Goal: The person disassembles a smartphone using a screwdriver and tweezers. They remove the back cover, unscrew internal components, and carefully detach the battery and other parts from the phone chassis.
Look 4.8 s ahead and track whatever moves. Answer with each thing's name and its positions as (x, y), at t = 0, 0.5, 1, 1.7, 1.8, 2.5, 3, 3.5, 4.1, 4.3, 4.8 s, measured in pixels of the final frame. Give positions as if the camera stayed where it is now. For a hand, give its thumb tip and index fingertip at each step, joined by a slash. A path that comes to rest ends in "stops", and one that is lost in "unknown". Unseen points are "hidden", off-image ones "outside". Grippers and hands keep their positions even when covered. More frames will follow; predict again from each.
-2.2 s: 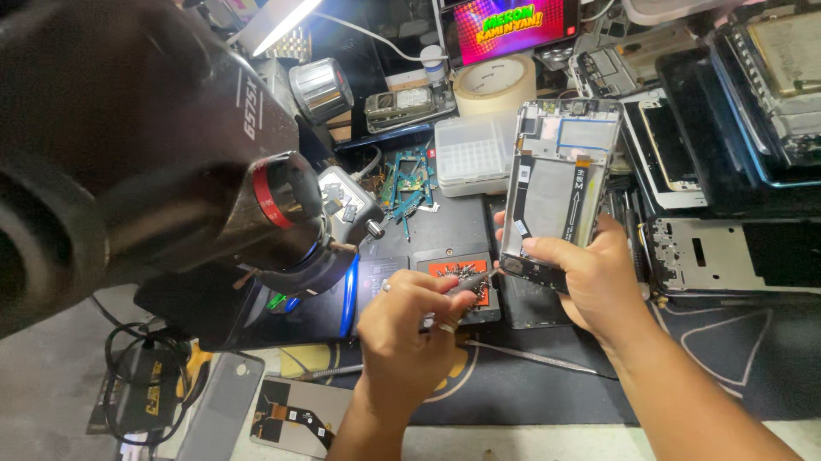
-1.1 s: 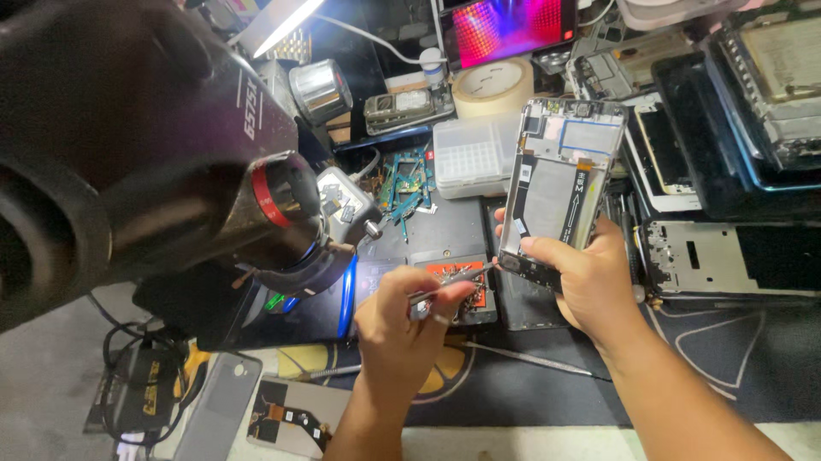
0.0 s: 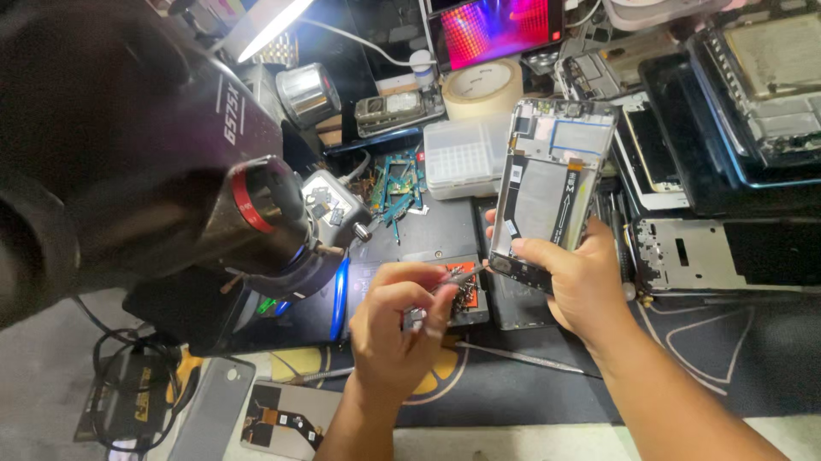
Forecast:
open smartphone chassis: (553, 192) (556, 189) (561, 187) (518, 212) (509, 216) (508, 219) (519, 211) (522, 208) (527, 206) (555, 194) (583, 183)
silver precision screwdriver with red cap: (446, 286) (449, 287) (441, 283) (403, 292) (405, 290) (421, 329) (456, 322) (452, 318) (458, 316) (474, 316) (476, 300)
left hand: (455, 286)/(424, 287) (454, 291)/(431, 285) (453, 289)/(421, 280) (422, 279)/(386, 284) (425, 281)/(389, 284) (430, 313)/(395, 320) (471, 315)/(436, 317) (465, 307)/(431, 310) (474, 308)/(446, 312) (480, 332)/(462, 335) (489, 305)/(467, 286)
right hand: (517, 243)/(511, 202) (524, 239)/(515, 197) (524, 238)/(515, 197) (511, 263)/(492, 220) (504, 271)/(479, 229) (508, 264)/(478, 240) (513, 252)/(487, 223) (515, 253)/(489, 224) (515, 251)/(492, 222) (525, 242)/(510, 207) (540, 231)/(532, 196)

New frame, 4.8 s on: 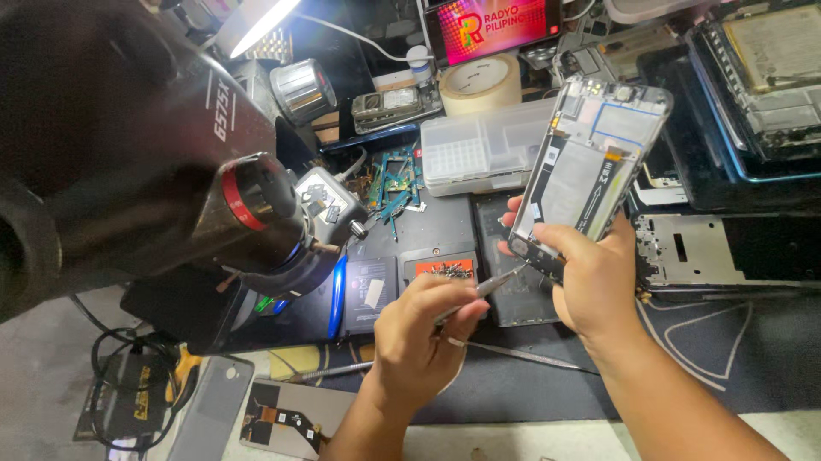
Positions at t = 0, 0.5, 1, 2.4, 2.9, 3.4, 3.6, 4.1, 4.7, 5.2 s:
open smartphone chassis: (588, 177) (575, 181) (575, 180) (488, 232) (521, 207) (525, 204) (526, 202) (542, 192) (551, 188) (552, 189)
silver precision screwdriver with red cap: (477, 295) (467, 291) (463, 290) (393, 329) (456, 318) (472, 315) (479, 316) (474, 301) stops
left hand: (491, 300)/(468, 280) (484, 297)/(450, 268) (488, 306)/(449, 270) (399, 312)/(351, 326) (465, 324)/(431, 311) (481, 319)/(456, 314) (488, 328)/(468, 322) (491, 315)/(455, 305) (473, 310)/(464, 288) (484, 308)/(466, 275)
right hand: (543, 226)/(535, 190) (535, 232)/(527, 192) (534, 231)/(523, 193) (489, 280)/(461, 242) (519, 216)/(485, 219) (548, 187)/(492, 204) (550, 187)/(493, 206) (571, 185)/(509, 195) (581, 184)/(517, 192) (584, 184)/(517, 192)

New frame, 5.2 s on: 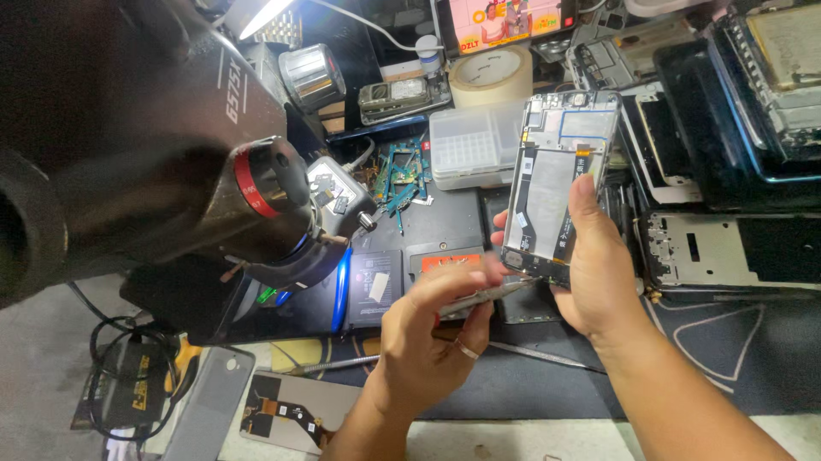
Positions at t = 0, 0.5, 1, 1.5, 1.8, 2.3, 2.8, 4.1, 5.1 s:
open smartphone chassis: (559, 186) (560, 186) (494, 226) (488, 229) (504, 226) (512, 212) (514, 209) (541, 195) (537, 199)
silver precision screwdriver with red cap: (480, 297) (466, 293) (409, 308) (395, 327) (426, 322) (466, 319) (464, 309) (475, 295) (469, 295)
left hand: (491, 305)/(474, 272) (472, 292)/(446, 279) (421, 286)/(394, 286) (399, 305)/(360, 315) (442, 328)/(385, 313) (486, 327)/(453, 316) (486, 312)/(447, 311) (470, 311)/(459, 291) (478, 303)/(453, 280)
right hand: (593, 181)/(523, 189) (590, 181)/(520, 186) (528, 214)/(471, 234) (525, 218)/(465, 237) (561, 196)/(470, 229) (585, 190)/(477, 224) (584, 194)/(481, 229) (608, 190)/(511, 198) (602, 187)/(502, 206)

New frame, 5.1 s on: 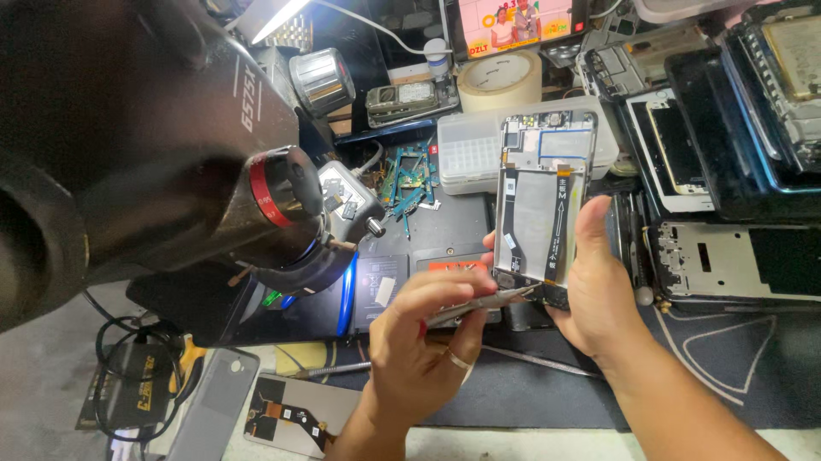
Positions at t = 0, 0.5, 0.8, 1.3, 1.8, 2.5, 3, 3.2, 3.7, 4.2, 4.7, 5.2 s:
open smartphone chassis: (544, 209) (534, 210) (502, 231) (506, 228) (522, 212) (534, 211) (553, 198) (572, 188) (560, 193) stops
silver precision screwdriver with red cap: (476, 305) (398, 305) (416, 306) (409, 321) (494, 331) (507, 324) (496, 316) (516, 307) (506, 320) (495, 306) (498, 308) (476, 309)
left hand: (485, 314)/(460, 290) (417, 285)/(379, 286) (433, 289)/(399, 288) (420, 308)/(366, 309) (499, 344)/(458, 322) (512, 334)/(479, 321) (500, 315)/(477, 309) (502, 335)/(486, 322) (510, 329)/(489, 311) (500, 333)/(464, 298) (496, 320)/(469, 291) (480, 315)/(465, 296)
right hand: (610, 198)/(508, 215) (597, 199)/(497, 214) (565, 218)/(467, 230) (571, 209)/(472, 229) (595, 197)/(483, 219) (598, 197)/(495, 220) (611, 207)/(517, 201) (629, 196)/(523, 194) (617, 201)/(516, 200) (617, 203)/(516, 203) (621, 201)/(519, 201) (624, 195)/(520, 195)

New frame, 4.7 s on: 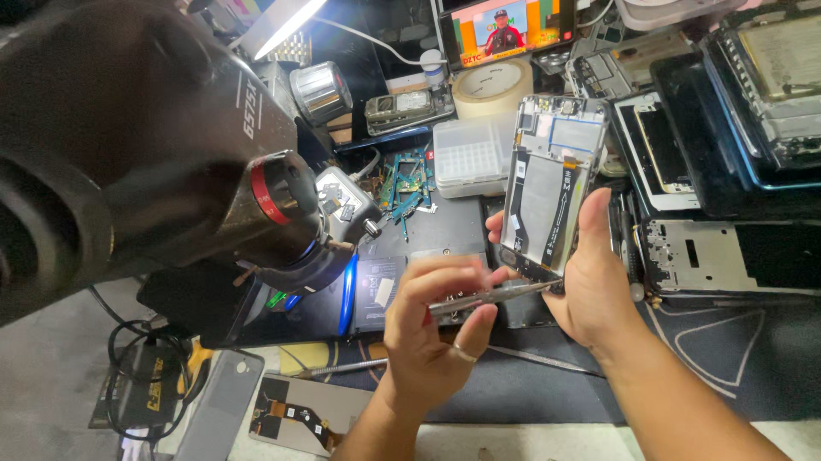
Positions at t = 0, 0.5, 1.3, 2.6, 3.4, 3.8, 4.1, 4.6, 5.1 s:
open smartphone chassis: (552, 190) (550, 192) (547, 190) (509, 217) (498, 221) (498, 221) (504, 215) (514, 214) (519, 202)
silver precision screwdriver with red cap: (491, 297) (471, 299) (478, 293) (397, 329) (417, 337) (415, 337) (408, 328) (410, 323) (418, 305)
left hand: (490, 310)/(463, 281) (474, 304)/(459, 286) (468, 306)/(437, 306) (426, 299)/(407, 295) (449, 314)/(436, 307) (447, 314)/(432, 306) (437, 304)/(419, 299) (442, 301)/(419, 297) (441, 286)/(429, 287)
right hand: (609, 193)/(513, 196) (612, 188)/(513, 190) (611, 186)/(510, 187) (570, 205)/(467, 229) (561, 215)/(462, 234) (559, 218)/(465, 237) (560, 219)/(472, 238) (571, 212)/(472, 230) (583, 191)/(480, 217)

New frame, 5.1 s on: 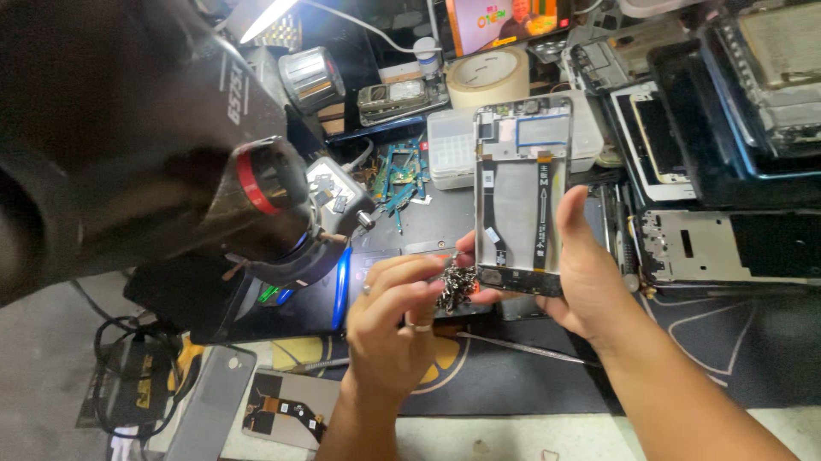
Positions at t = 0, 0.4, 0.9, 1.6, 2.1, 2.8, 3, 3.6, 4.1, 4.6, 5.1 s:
open smartphone chassis: (521, 197) (552, 185) (547, 187) (551, 184) (562, 177) (577, 177) (573, 176) stops
silver precision screwdriver with red cap: (417, 303) (461, 305) (495, 305) (502, 310) (500, 303) (498, 295) (496, 290) (498, 295) (496, 296) (498, 292) (482, 293)
left hand: (441, 283)/(428, 284) (472, 315)/(420, 300) (506, 315)/(467, 318) (511, 319)/(481, 327) (511, 303)/(484, 297) (492, 297)/(474, 282) (495, 295)/(480, 284) (495, 308)/(488, 282) (504, 302)/(495, 278) (498, 296)/(488, 279) (474, 288)/(467, 282)
right hand: (588, 187)/(480, 213) (625, 165)/(514, 178) (614, 169)/(511, 181) (619, 173)/(513, 184) (623, 183)/(519, 183) (633, 182)/(539, 180) (629, 180)/(533, 182) (628, 177)/(533, 179) (630, 177)/(532, 180) (631, 177)/(531, 178) (636, 173)/(533, 175)

